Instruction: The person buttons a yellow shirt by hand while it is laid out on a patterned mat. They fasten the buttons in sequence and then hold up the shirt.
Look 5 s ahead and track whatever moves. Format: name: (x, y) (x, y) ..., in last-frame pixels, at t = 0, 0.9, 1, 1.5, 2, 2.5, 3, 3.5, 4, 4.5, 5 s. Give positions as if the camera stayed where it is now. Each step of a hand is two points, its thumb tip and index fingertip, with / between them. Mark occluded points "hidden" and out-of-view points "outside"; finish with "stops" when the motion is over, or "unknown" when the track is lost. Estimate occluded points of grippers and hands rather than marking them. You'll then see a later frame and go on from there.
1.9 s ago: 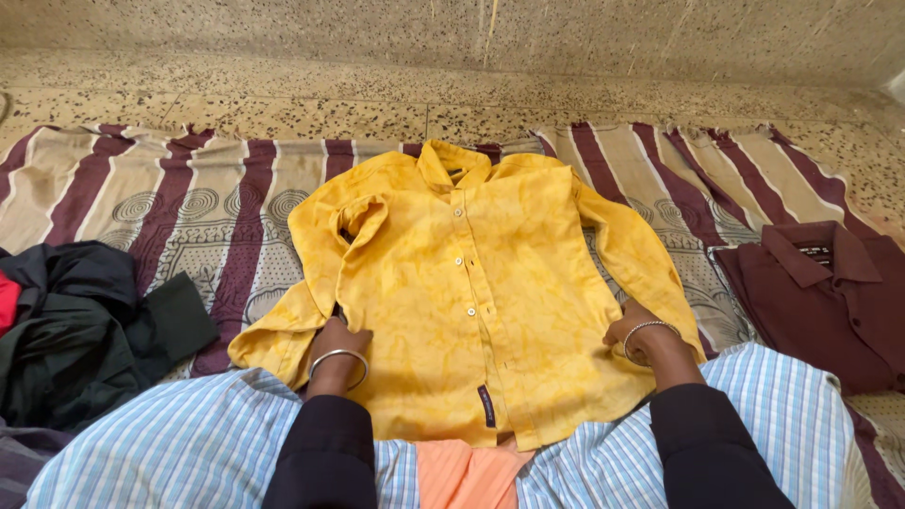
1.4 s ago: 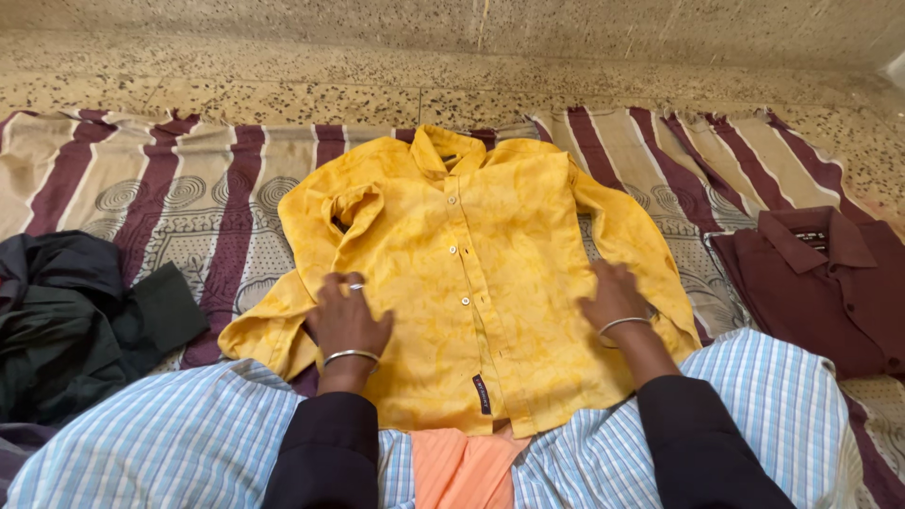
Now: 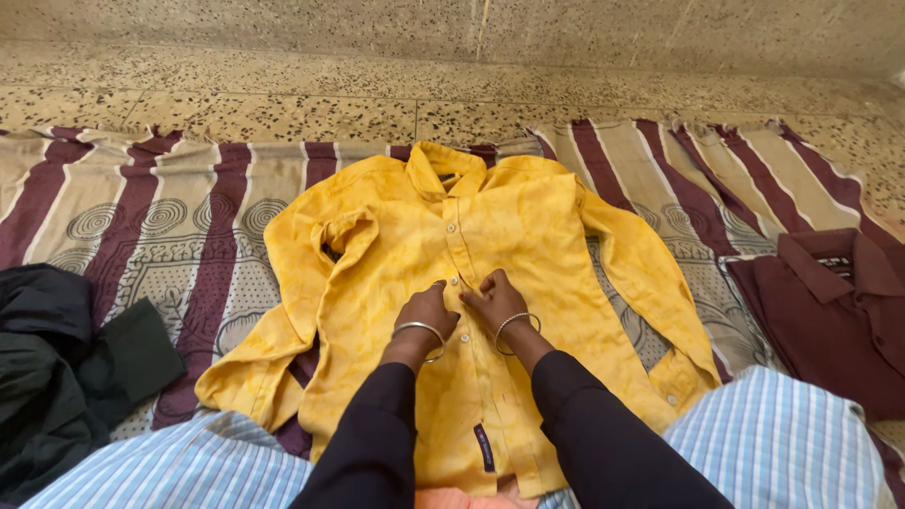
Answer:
left hand: (455, 314)/(442, 282) (467, 293)/(466, 299) (469, 290)/(470, 295) (467, 283)/(469, 285) (467, 286)/(468, 289) (466, 291)/(468, 289) (466, 313)/(458, 291) (462, 356)/(455, 332) (485, 389)/(473, 392) (480, 365)/(470, 366) (464, 351)/(468, 340)
right hand: (464, 297)/(488, 292) (484, 293)/(481, 289) (483, 293)/(481, 288) (490, 282)/(482, 285) (481, 294)/(480, 289) (482, 291)/(480, 291) (487, 288)/(483, 288) (528, 315)/(515, 302) (497, 369)/(515, 348) (492, 352)/(505, 344) (498, 336)/(502, 332)

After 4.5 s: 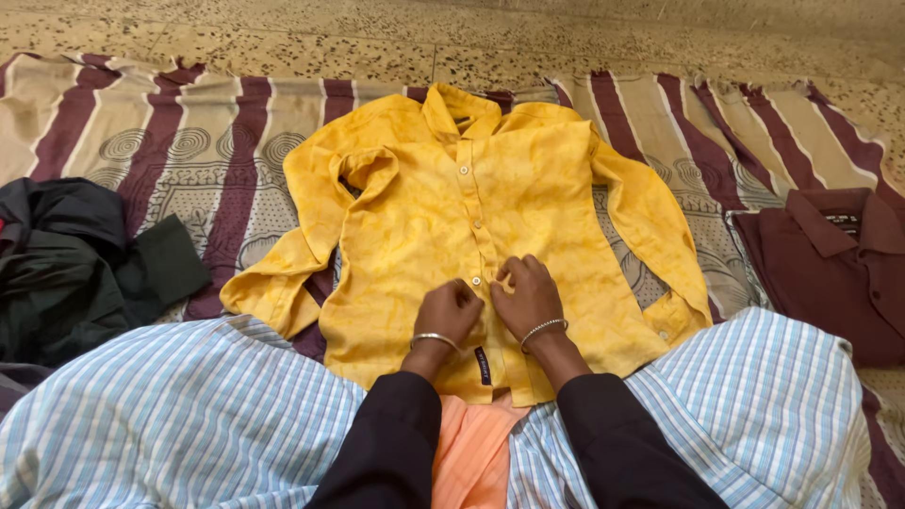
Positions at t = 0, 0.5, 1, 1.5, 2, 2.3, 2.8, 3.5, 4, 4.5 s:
left hand: (481, 296)/(472, 298) (467, 285)/(471, 276) (475, 285)/(469, 284) (472, 281)/(468, 281) (468, 272)/(467, 273) (469, 274)/(467, 273) (465, 270)/(471, 275) (468, 275)/(446, 268) (472, 301)/(461, 299) (432, 280)/(417, 270)
right hand: (492, 284)/(504, 278) (498, 273)/(502, 271) (489, 287)/(486, 284) (484, 277)/(483, 274) (482, 275)/(482, 272) (484, 276)/(481, 271) (477, 279)/(480, 271) (483, 270)/(483, 273) (507, 293)/(512, 290) (526, 291)/(534, 285)

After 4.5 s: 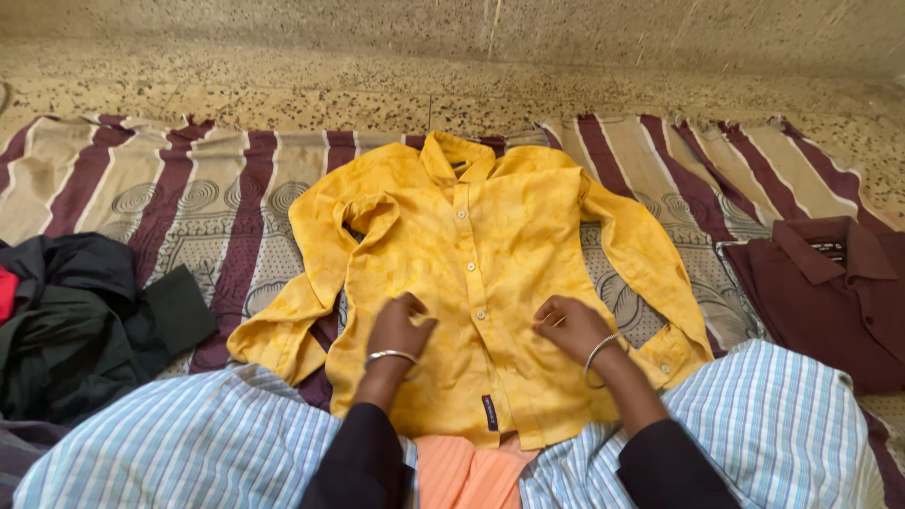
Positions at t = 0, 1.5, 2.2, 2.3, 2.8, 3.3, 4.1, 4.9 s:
yellow button-up shirt: (475, 287) (466, 283) (463, 296) (474, 298) (472, 317) (475, 320) (454, 333) (453, 265)
left hand: (436, 320)/(421, 310) (374, 299)/(363, 274) (359, 287)/(361, 277) (360, 296)/(361, 286) (371, 325)/(344, 308) (367, 357)/(358, 349) (392, 266)/(341, 235) (277, 73)/(251, 46)
right hand: (535, 329)/(542, 320) (555, 305)/(559, 276) (581, 263)/(575, 257) (618, 261)/(610, 250) (564, 304)/(581, 269) (601, 309)/(609, 306) (538, 285)/(549, 263) (662, 112)/(639, 98)

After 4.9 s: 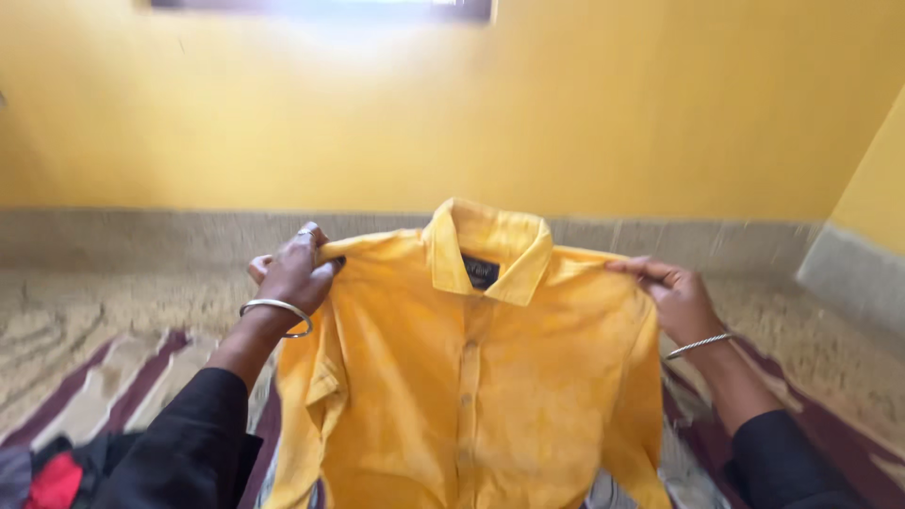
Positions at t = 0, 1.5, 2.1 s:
yellow button-up shirt: (470, 410) (531, 271) (501, 364)
left hand: (342, 260)/(327, 243) (380, 60)/(374, 85) (426, 126)/(431, 138)
right hand: (636, 281)/(614, 270) (762, 95)/(745, 90) (683, 195)/(675, 185)

